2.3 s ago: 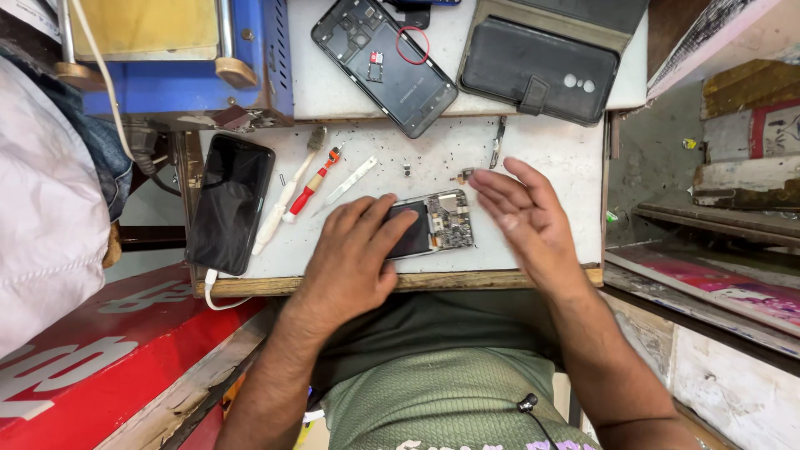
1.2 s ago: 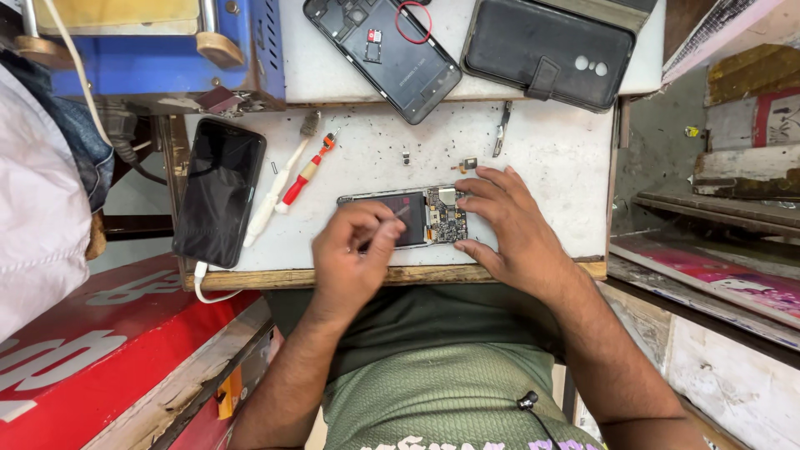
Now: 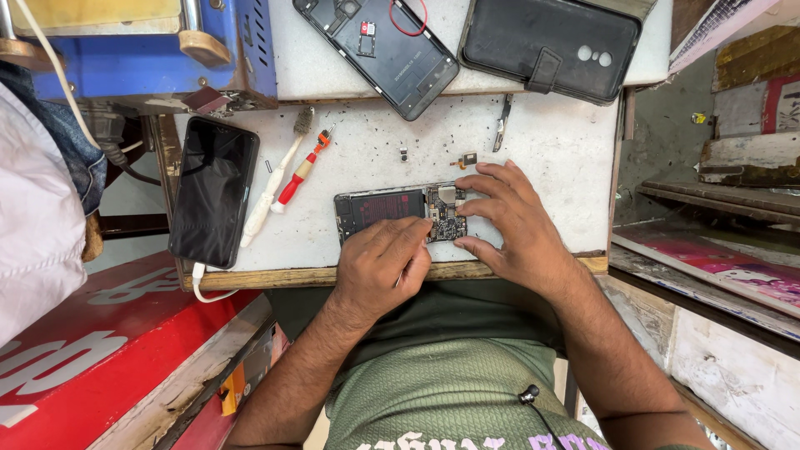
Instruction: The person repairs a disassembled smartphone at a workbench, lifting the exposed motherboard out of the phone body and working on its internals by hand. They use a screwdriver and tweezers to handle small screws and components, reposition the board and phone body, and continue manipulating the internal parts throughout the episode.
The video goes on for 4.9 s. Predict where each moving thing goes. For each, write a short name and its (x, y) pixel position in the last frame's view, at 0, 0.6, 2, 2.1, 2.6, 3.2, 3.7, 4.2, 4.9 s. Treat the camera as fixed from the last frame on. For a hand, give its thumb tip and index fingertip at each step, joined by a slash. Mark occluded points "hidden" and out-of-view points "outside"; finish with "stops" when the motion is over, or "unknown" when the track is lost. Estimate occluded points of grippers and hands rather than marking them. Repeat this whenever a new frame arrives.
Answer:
opened smartphone body with battery: (400, 214) (399, 218) (376, 204) (376, 203) (377, 199) (378, 200) (378, 203) (376, 206) (373, 215)
phone motherboard: (446, 212) (445, 216) (419, 200) (419, 200) (420, 196) (422, 197) (422, 199) (418, 204) (416, 212)
silver metal tweezers: (404, 269) (402, 274) (375, 252) (375, 251) (377, 247) (379, 249) (376, 252) (370, 255) (366, 265)
left hand: (417, 238)/(425, 219) (417, 244)/(425, 222) (390, 226)/(396, 205) (392, 226)/(398, 204) (393, 222)/(400, 197) (394, 222)/(401, 199) (394, 225)/(401, 202) (390, 227)/(396, 206) (388, 236)/(393, 216)
right hand: (453, 247)/(458, 210) (454, 253)/(460, 219) (430, 238)/(435, 207) (430, 237)/(435, 206) (430, 233)/(435, 200) (432, 235)/(435, 194) (437, 226)/(442, 178) (436, 227)/(444, 188) (433, 233)/(438, 205)

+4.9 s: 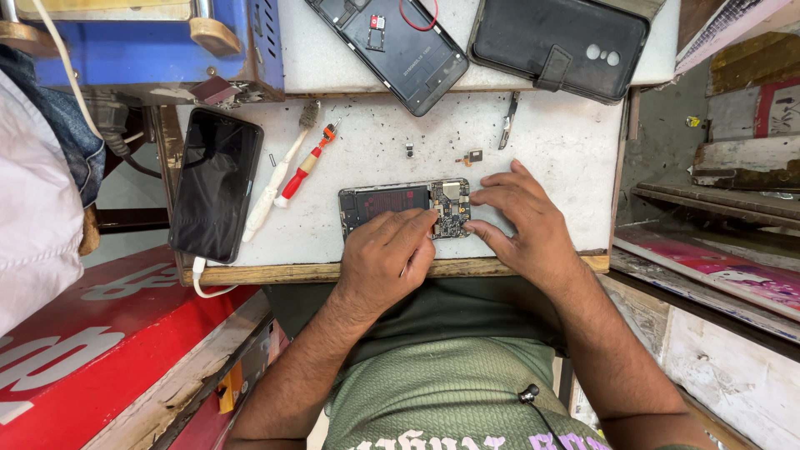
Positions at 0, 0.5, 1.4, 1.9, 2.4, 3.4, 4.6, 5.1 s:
opened smartphone body with battery: (404, 210) (400, 218) (405, 216) (438, 197) (451, 205) stops
phone motherboard: (451, 207) (443, 214) (442, 204) (461, 171) (482, 175) (471, 172) stops
silver metal tweezers: (408, 261) (363, 252) (309, 219) stops
left hand: (422, 232)/(430, 210) (373, 224)/(375, 205) (413, 250)/(407, 188) (435, 221)/(405, 166) (427, 222)/(425, 190) (416, 185)/(425, 152) (448, 158)/(461, 141) (440, 146)/(447, 105)
right hand: (466, 229)/(472, 200) (447, 254)/(448, 198) (458, 242)/(475, 192) (483, 184)/(487, 138) (501, 178)/(497, 152) (513, 180)/(481, 161) (514, 176)/(494, 135) (515, 181)/(496, 136)

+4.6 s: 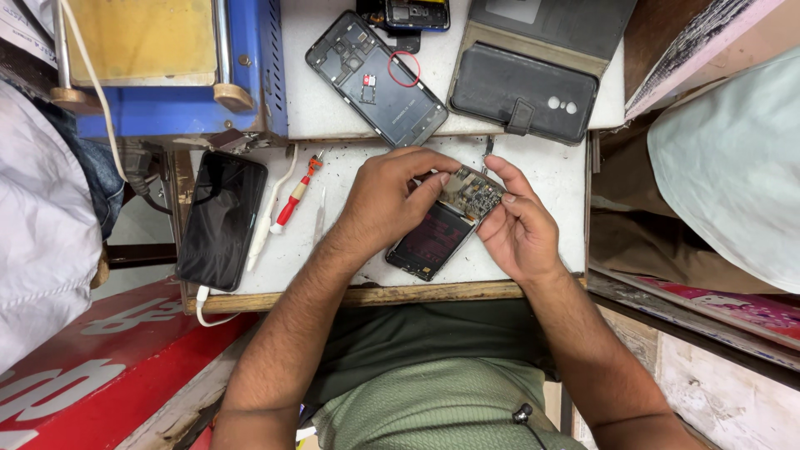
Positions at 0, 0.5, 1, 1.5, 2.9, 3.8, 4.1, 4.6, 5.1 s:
opened smartphone body with battery: (444, 225) (444, 225) (452, 230) (456, 232) (417, 236) stops
phone motherboard: (470, 195) (469, 196) (475, 203) (480, 206) (456, 232) (456, 232) (455, 230) (453, 210) (455, 219)
left hand: (444, 180)/(455, 164) (436, 169)/(442, 131) (456, 194)/(455, 184) (461, 204)/(459, 183) (395, 271)/(400, 229) (370, 254)/(352, 221) (386, 277)/(371, 221) (400, 281)/(375, 234) (392, 279)/(378, 231)
right hand: (507, 197)/(486, 159) (507, 202)/(488, 160) (494, 214)/(486, 173) (498, 205)/(491, 174) (520, 195)/(518, 181) (484, 257)/(482, 225) (465, 260)/(475, 215) (473, 244)/(470, 224) (481, 243)/(476, 229)

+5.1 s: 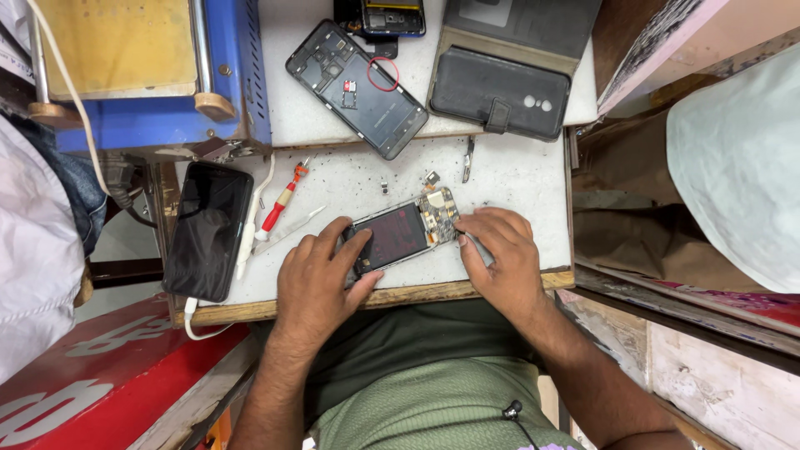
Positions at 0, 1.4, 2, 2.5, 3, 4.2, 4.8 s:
left hand: (380, 279)/(364, 231) (362, 220)/(353, 204) (382, 193)/(369, 182) (389, 276)/(390, 227) (393, 270)/(384, 225) (400, 261)/(391, 216) (397, 264)/(388, 220)
right hand: (466, 239)/(460, 225) (484, 195)/(479, 185) (483, 195)/(479, 187) (481, 194)/(475, 185) (476, 197)/(473, 187) (463, 234)/(455, 204) (485, 252)/(467, 226)

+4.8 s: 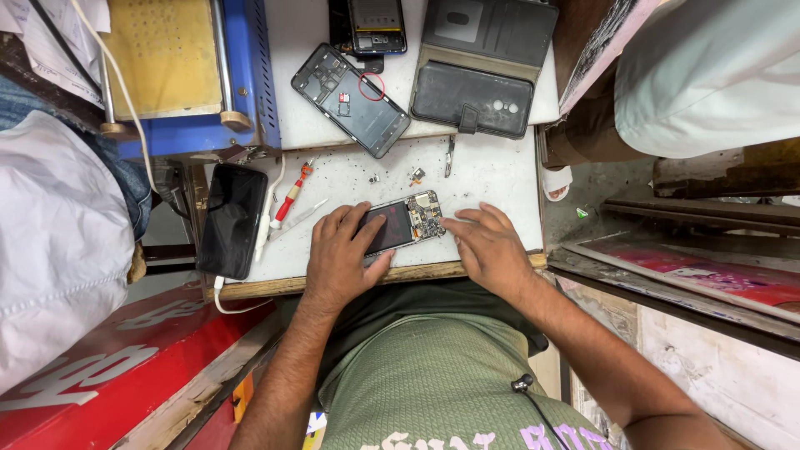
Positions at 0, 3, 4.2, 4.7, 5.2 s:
left hand: (387, 255)/(378, 218) (437, 288)/(428, 234) (437, 284)/(428, 232) (437, 286)/(428, 232) (435, 294)/(428, 239)
right hand: (461, 244)/(444, 222) outside (453, 242)/(441, 207) (458, 238)/(437, 213) (444, 236)/(438, 213)

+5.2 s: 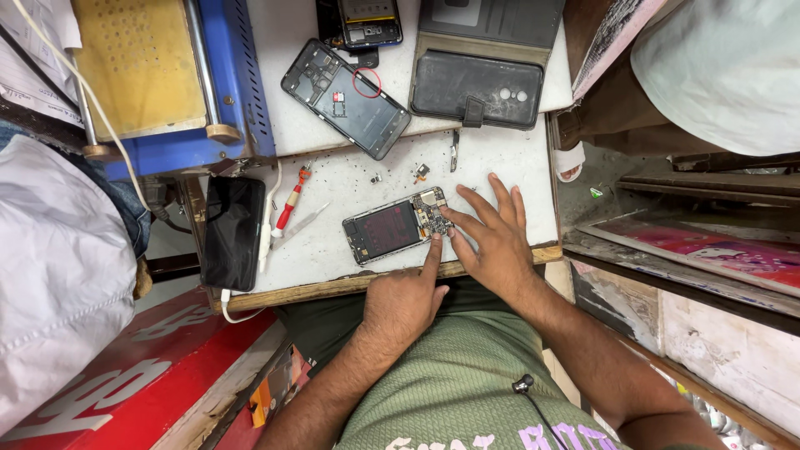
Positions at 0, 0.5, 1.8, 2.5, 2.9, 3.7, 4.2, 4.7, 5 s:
left hand: (446, 296)/(436, 239) (390, 261)/(375, 212) (391, 256)/(377, 216) (393, 253)/(377, 213) (393, 255)/(377, 215) (392, 255)/(376, 215) (395, 257)/(378, 218) (392, 253)/(378, 218) (390, 251)/(377, 215)
right hand: (453, 235)/(445, 211) (457, 238)/(448, 210) (453, 240)/(446, 219) (457, 234)/(478, 186) (491, 223)/(529, 169) (454, 223)/(446, 201) (455, 221)/(449, 196) (455, 221)/(453, 191) (454, 223)/(448, 199)

